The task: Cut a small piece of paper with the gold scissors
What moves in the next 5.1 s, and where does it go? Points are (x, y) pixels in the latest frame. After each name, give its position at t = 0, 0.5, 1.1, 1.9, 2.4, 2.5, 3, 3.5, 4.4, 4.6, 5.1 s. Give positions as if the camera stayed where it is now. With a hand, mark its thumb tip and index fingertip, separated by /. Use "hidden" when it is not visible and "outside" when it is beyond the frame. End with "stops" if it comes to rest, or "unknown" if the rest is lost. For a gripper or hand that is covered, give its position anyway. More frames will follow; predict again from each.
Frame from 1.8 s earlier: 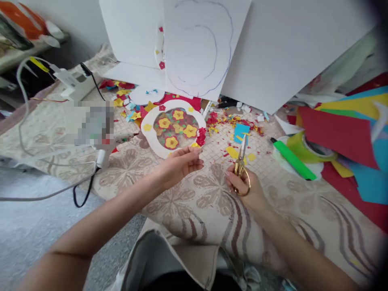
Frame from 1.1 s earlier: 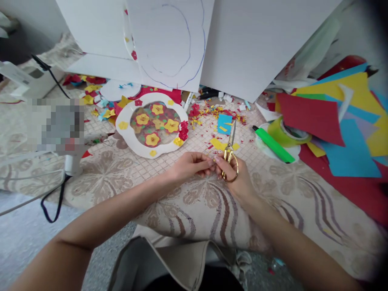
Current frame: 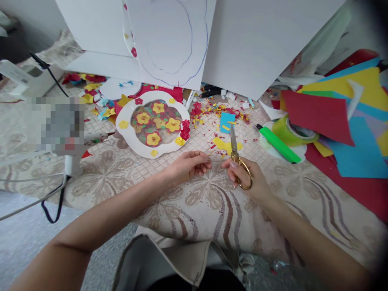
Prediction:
gold scissors: (236, 158) (230, 159) (236, 179) (237, 183) (235, 183) (235, 184) (234, 184) (233, 185) (233, 179) stops
tiny yellow paper piece: hidden hidden (208, 156) (208, 161) (208, 163) (208, 163) (207, 163) (207, 164) hidden hidden hidden
left hand: (211, 160)/(209, 161) (211, 157)/(208, 159) (208, 154)/(206, 158) (209, 158)/(206, 163) (211, 160)/(207, 166) (210, 160)/(206, 166) (211, 161)/(206, 166) (211, 162)/(205, 167) (207, 155)/(204, 161) (206, 153)/(203, 160) (207, 156)/(202, 158)
right hand: (229, 162)/(225, 169) (225, 165)/(220, 170) (234, 184)/(233, 193) (232, 190)/(245, 196) (231, 191)/(249, 196) (231, 191)/(247, 197) (231, 191)/(247, 197) (230, 190)/(245, 197) (228, 187)/(237, 193) stops

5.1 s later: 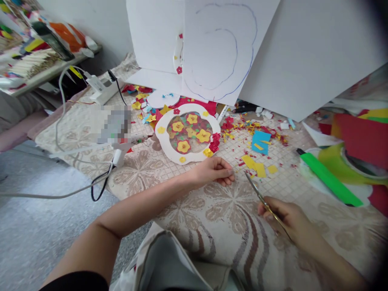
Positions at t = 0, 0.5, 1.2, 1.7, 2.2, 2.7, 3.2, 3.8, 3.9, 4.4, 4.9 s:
left hand: (238, 173)/(231, 174) (237, 172)/(233, 174) (235, 173)/(239, 173) (236, 177)/(237, 176) (237, 179)/(236, 177) stops
right hand: (260, 211)/(262, 219) (262, 210)/(263, 220) (263, 214)/(264, 222) (256, 214)/(273, 228) (255, 214)/(273, 228) (255, 213)/(272, 228) (254, 214)/(271, 229) (257, 213)/(272, 228) (256, 214)/(272, 228) (256, 215)/(271, 227) (255, 215)/(269, 226)

